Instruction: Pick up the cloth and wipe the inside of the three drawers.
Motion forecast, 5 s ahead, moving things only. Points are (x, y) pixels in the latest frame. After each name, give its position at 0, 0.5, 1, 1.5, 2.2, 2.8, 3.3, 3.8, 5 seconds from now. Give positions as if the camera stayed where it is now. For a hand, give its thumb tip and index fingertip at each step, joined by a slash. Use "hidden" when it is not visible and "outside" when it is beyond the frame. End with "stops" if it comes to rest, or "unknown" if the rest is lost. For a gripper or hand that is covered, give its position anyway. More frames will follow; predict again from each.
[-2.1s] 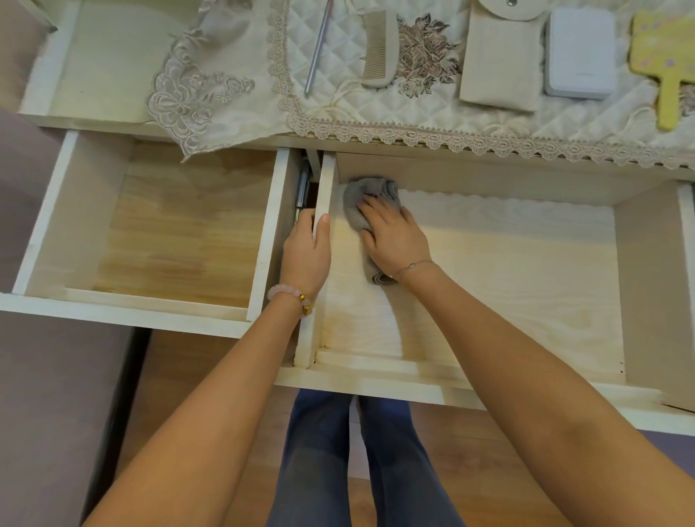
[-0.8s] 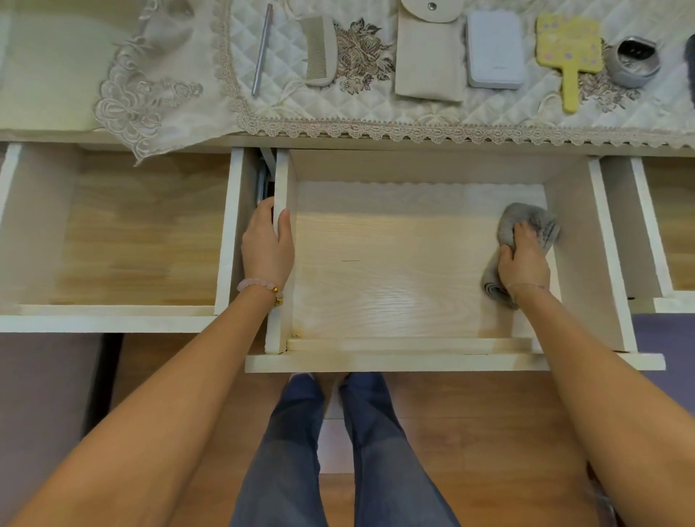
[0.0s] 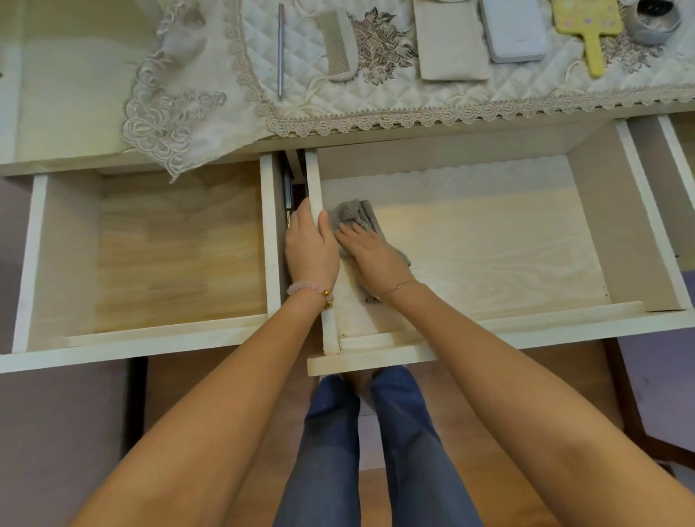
gray cleaning cloth: (363, 239) (435, 235) (555, 228) (513, 245) (377, 299) (555, 266) (490, 289) (393, 249) (465, 249)
left hand: (320, 210)/(308, 198) (324, 225)/(312, 213) (324, 233)/(313, 223) (326, 233)/(317, 227) (325, 234)/(313, 223) (326, 234)/(308, 221) (324, 235)/(312, 227) (324, 231)/(313, 222) (326, 238)/(311, 215)
right hand: (361, 249)/(341, 222) (439, 242)/(422, 221) (553, 234)/(547, 209) (511, 255)/(492, 230) (389, 320)/(362, 317) (554, 280)/(532, 264) (498, 309)/(471, 298) (389, 259)/(378, 260) (467, 245)/(463, 219)

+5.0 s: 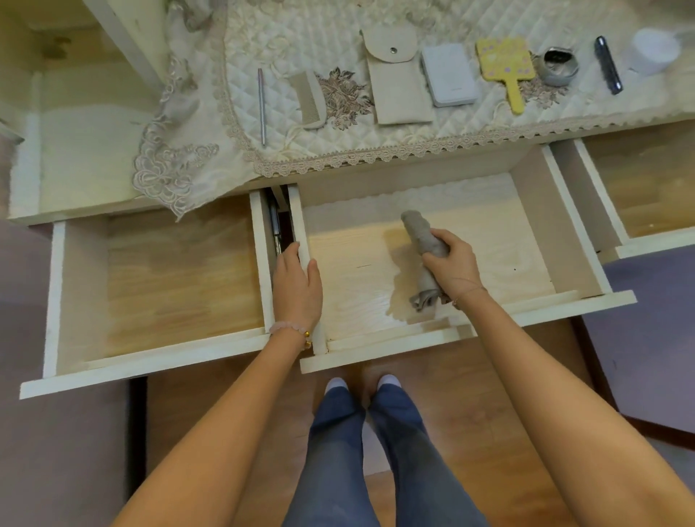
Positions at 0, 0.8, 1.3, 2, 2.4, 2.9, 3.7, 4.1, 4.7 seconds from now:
gray cleaning cloth: (427, 259) (634, 248) outside (663, 179) (663, 174) (652, 177) (599, 176) (581, 179) (644, 166)
small white drawer with brown wood bottom: (641, 187) (641, 187) (641, 187) (629, 209) (635, 209) (649, 210) (673, 202) stops
left hand: (310, 258)/(296, 240) (543, 265)/(520, 244) (639, 225)/(611, 205) (588, 174)/(571, 163) (587, 183)/(567, 170) (594, 206)/(573, 195) (607, 190)/(581, 192) (600, 189)/(581, 194) (599, 190)/(592, 194)
right hand: (428, 255)/(423, 234) (637, 243)/(635, 213) outside (665, 182)/(651, 163) (666, 177)/(652, 159) (662, 179)/(645, 161) (589, 183)/(579, 163) (569, 182)/(553, 166) (642, 170)/(628, 153)

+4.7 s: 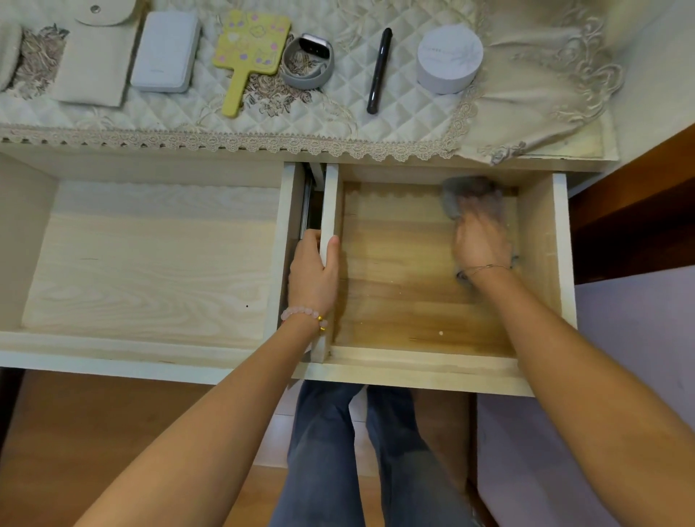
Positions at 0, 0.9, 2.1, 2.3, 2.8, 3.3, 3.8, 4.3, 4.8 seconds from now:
gray cleaning cloth: (475, 217) (380, 240) (388, 273) (378, 275) (470, 280) (432, 296) (411, 312) (458, 276) (446, 247)
right hand: (468, 222)/(463, 197) (366, 249)/(351, 223) (382, 289)/(362, 262) (369, 295)/(348, 273) (466, 292)/(443, 267) (429, 313)/(399, 301) (424, 323)/(392, 321) (456, 281)/(436, 252) (435, 275)/(443, 233)

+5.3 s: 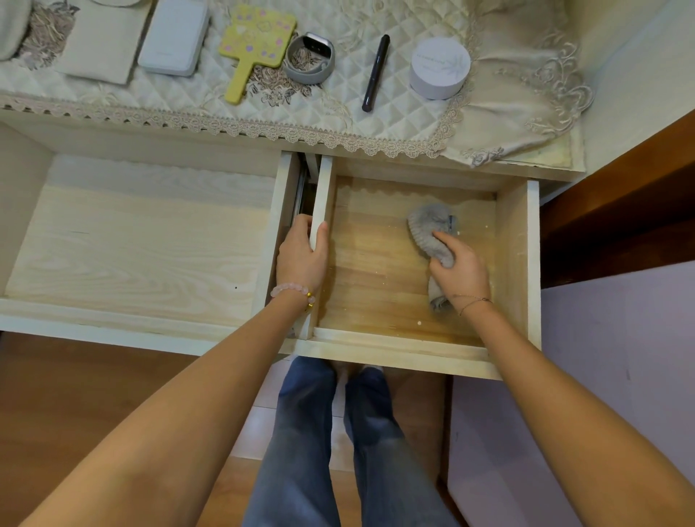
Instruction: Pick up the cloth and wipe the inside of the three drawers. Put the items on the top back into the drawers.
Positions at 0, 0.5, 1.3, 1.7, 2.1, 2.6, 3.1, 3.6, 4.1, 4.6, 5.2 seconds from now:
gray cleaning cloth: (435, 250) (440, 260) (272, 255) (53, 485) outside hidden hidden hidden hidden hidden hidden
left hand: (322, 221)/(318, 224) (313, 249)/(310, 220) (75, 444)/(26, 402) outside unknown
right hand: (437, 256)/(435, 231) (432, 252)/(439, 227) (227, 288)/(197, 241) outside outside unknown

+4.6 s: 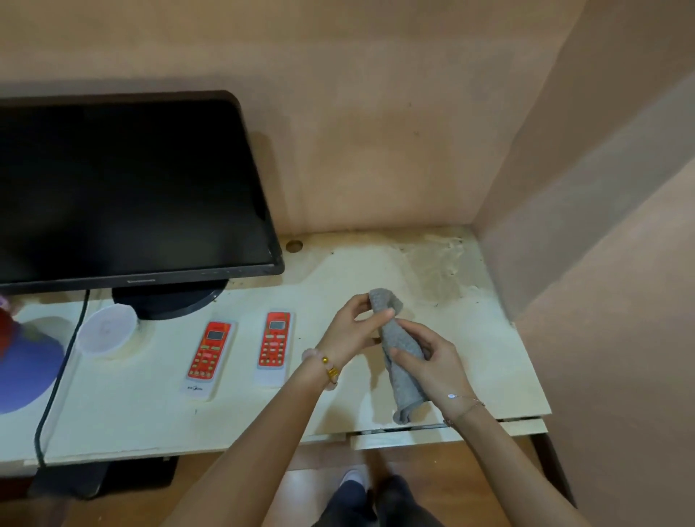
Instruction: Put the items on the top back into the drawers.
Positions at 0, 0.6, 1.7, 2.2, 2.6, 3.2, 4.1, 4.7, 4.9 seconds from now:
gray cleaning cloth: (399, 353) (380, 352) (409, 358) (378, 382) (376, 372) (396, 392) stops
left hand: (393, 307)/(386, 296) (373, 317)/(373, 301) (358, 342)/(361, 337) (334, 338)/(333, 333) (334, 321)/(331, 315) (356, 282)/(341, 259) (514, 282)/(487, 244) (679, 462)/(679, 397) outside
right hand: (392, 349)/(390, 321) (395, 313)/(397, 291) (448, 313)/(448, 322) (406, 332)/(407, 329) (406, 320)/(408, 315) (443, 284)/(450, 247) (634, 312)/(663, 265) outside unknown

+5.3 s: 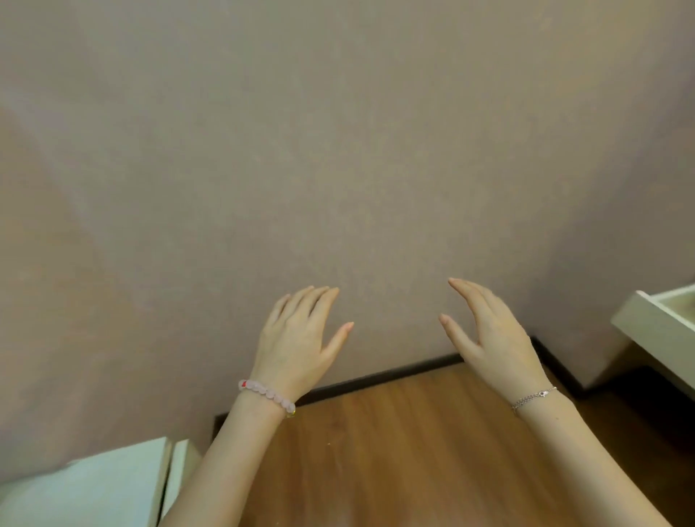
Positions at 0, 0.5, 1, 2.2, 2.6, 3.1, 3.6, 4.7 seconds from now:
left hand: (347, 321)/(333, 289) (516, 310)/(507, 282) (607, 337)/(606, 317) outside outside outside outside outside
right hand: (442, 316)/(448, 280) (604, 333)/(620, 303) (672, 375)/outside outside outside outside outside outside

